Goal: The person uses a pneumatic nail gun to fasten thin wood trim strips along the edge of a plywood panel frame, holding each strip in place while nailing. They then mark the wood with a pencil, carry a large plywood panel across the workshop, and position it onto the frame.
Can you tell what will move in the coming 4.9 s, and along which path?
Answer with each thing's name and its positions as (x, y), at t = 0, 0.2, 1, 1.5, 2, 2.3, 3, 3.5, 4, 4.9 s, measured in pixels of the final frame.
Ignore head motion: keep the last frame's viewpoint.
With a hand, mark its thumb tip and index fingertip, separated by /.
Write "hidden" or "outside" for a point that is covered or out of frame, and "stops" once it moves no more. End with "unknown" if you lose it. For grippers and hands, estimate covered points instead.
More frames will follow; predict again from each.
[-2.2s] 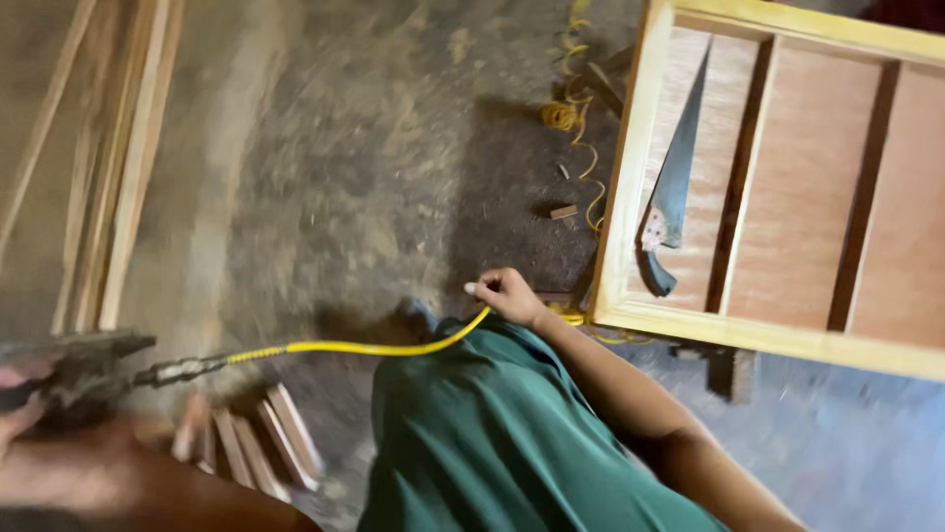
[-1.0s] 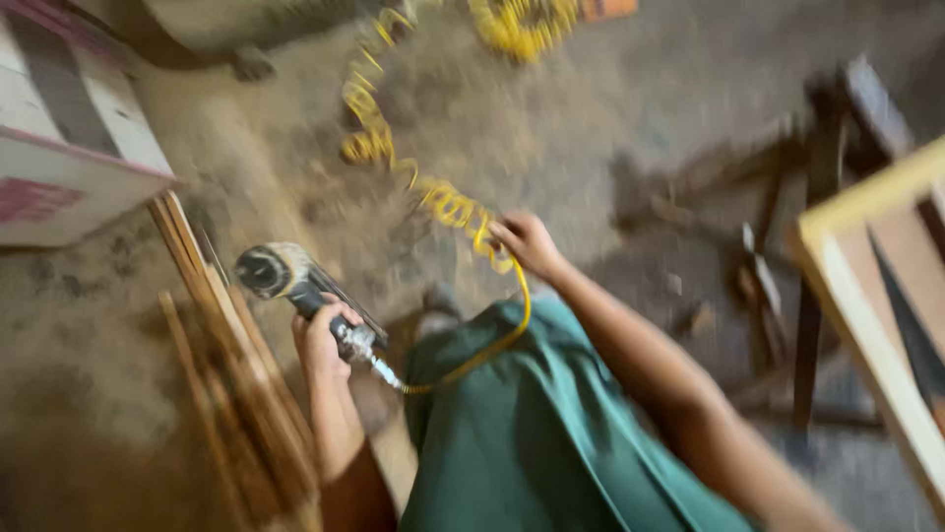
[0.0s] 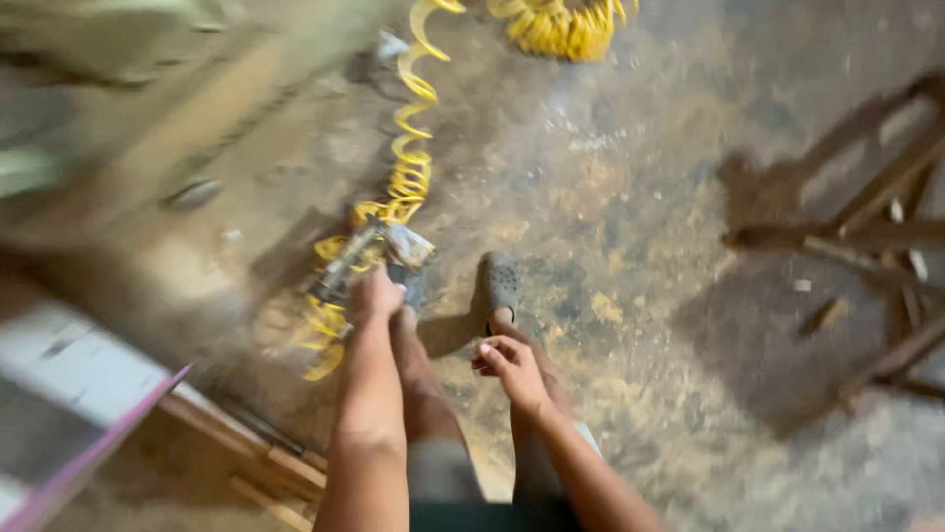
pneumatic nail gun: (376, 254) (367, 201) stops
yellow coiled air hose: (408, 185) (409, 176) (451, 194) stops
left hand: (399, 279)/(383, 262) (385, 232)/(371, 213) (434, 271)/(418, 228) (715, 287)/(726, 222) outside outside outside outside outside outside
right hand: (481, 342)/(473, 345) (455, 353)/(449, 353) (683, 457)/(699, 439) unknown

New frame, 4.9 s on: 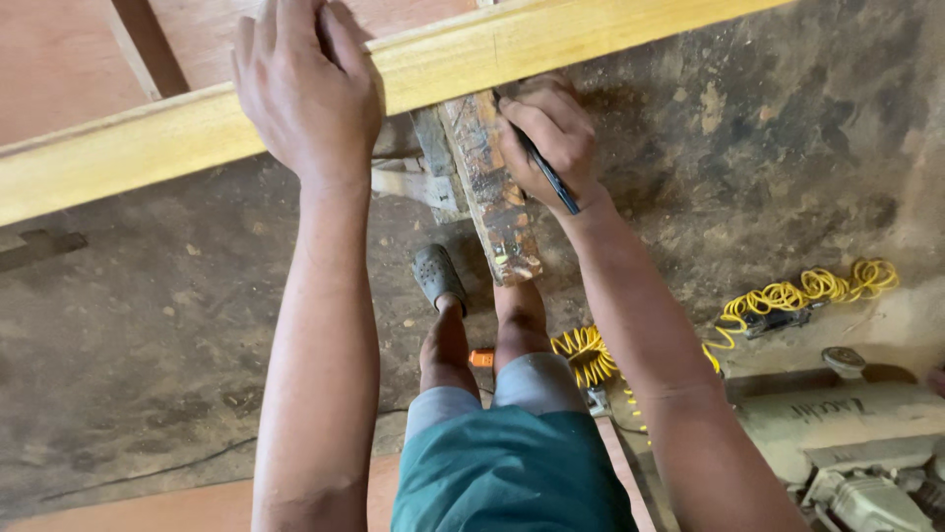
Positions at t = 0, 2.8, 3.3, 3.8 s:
black pen: (536, 155) (364, 243) (149, 254) outside
right hand: (505, 115)/(508, 109) (334, 207)/(334, 202) (94, 253)/(92, 246) outside

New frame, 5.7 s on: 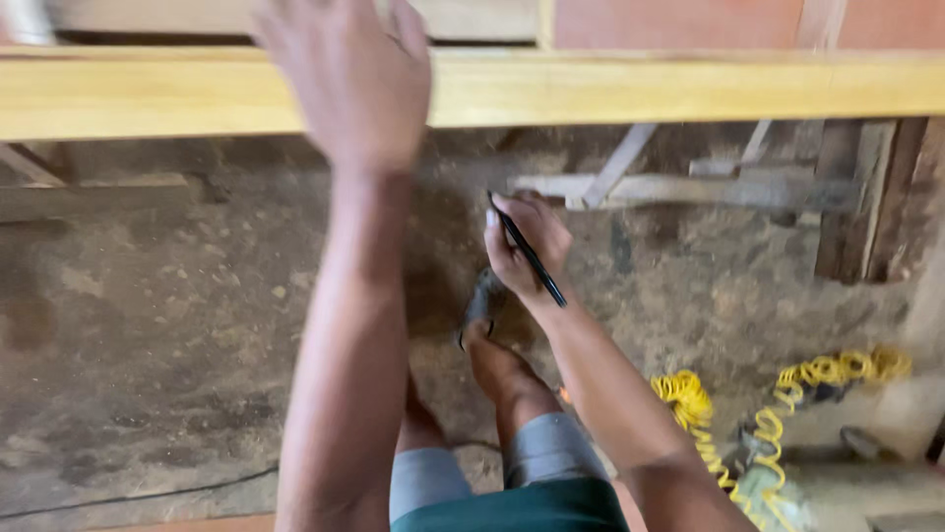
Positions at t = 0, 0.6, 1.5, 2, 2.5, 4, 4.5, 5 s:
black pen: (527, 251) (215, 89) (213, 230) (225, 234) (217, 283) outside outside outside
right hand: (496, 207)/(500, 198) (123, 77)/(127, 83) (163, 178)/(163, 174) (172, 165)/(175, 166) (177, 243)/(175, 237) outside outside outside

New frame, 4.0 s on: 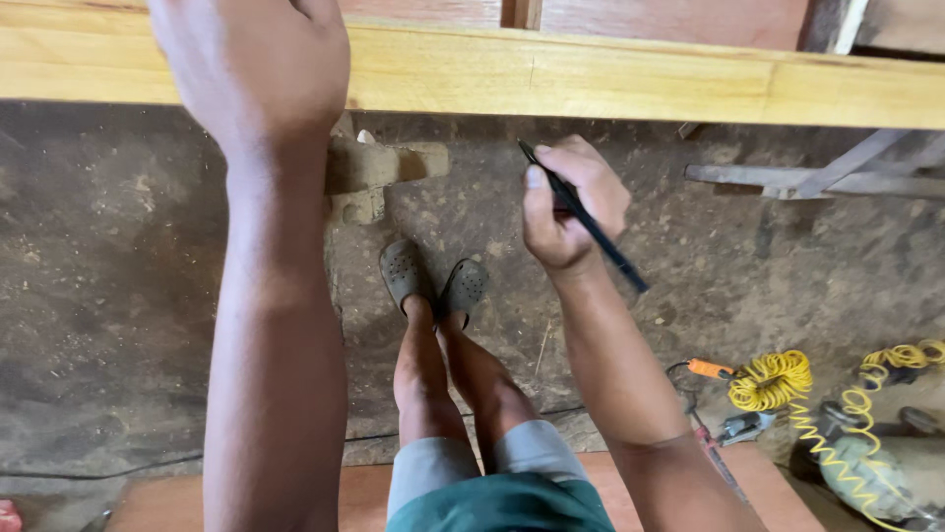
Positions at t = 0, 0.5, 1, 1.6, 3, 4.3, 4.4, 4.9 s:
black pen: (583, 216) (564, 213) (505, 213) (322, 146) (269, 227) outside outside hidden
right hand: (541, 161)/(544, 153) (533, 151)/(543, 141) (487, 179)/(489, 174) (233, 106)/(240, 103) (213, 138)/(221, 141) outside outside unknown

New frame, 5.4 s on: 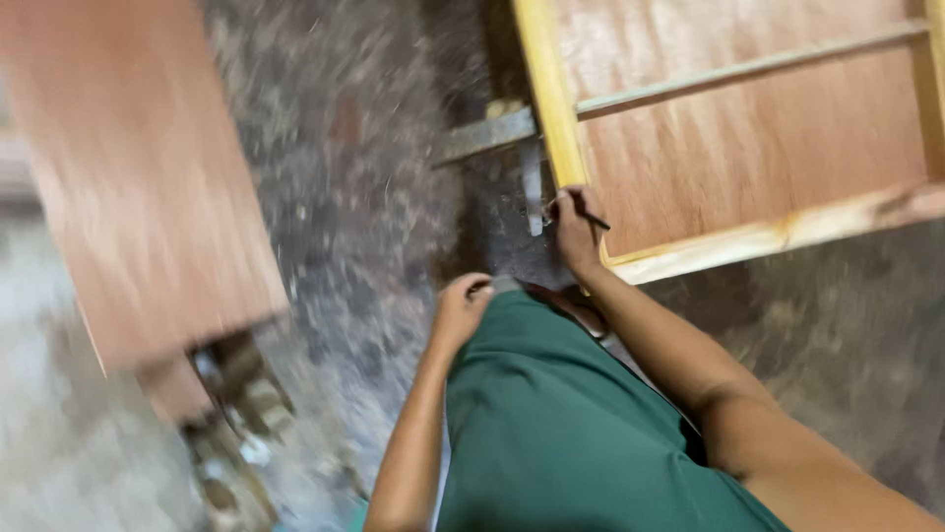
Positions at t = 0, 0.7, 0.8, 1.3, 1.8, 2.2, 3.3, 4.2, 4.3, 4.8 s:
black pen: (585, 213) (542, 167) (548, 169) (549, 181) (537, 199) (499, 165) (589, 155) (518, 68) (513, 52) (522, 50)
left hand: (486, 281)/(483, 269) (485, 119)/(493, 115) (517, 91)/(526, 92) (560, 87)/(557, 81) (562, 76)/(566, 75) (563, 74)/(561, 73) (572, 76)/(568, 73) outside outside outside
right hand: (560, 190)/(559, 193) (548, 132)/(556, 135) (555, 136)/(559, 139) (555, 154)/(555, 154) (540, 177)/(534, 168) (520, 148)/(523, 149) (586, 133)/(580, 157) (533, 45)/(530, 44) (521, 23)/(530, 29) (529, 24)/(523, 24)

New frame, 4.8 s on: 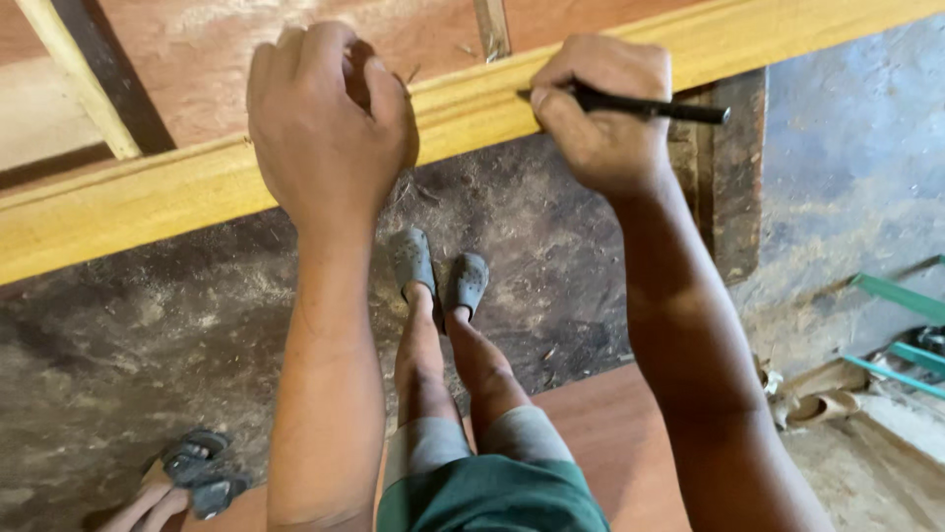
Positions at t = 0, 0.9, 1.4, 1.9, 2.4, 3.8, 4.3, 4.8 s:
black pen: (623, 103) (581, 215) (562, 219) (521, 233) (380, 266) (270, 309) (305, 291) outside
left hand: (363, 75)/(355, 74) (354, 73)/(351, 73) (358, 70)/(346, 66) (353, 65)/(340, 57) outside outside outside outside
right hand: (551, 86)/(548, 99) (539, 167)/(545, 166) (526, 175)/(536, 169) (497, 195)/(499, 188) (304, 240)/(296, 228) (227, 261)/(237, 254) (276, 254)/(273, 252) outside

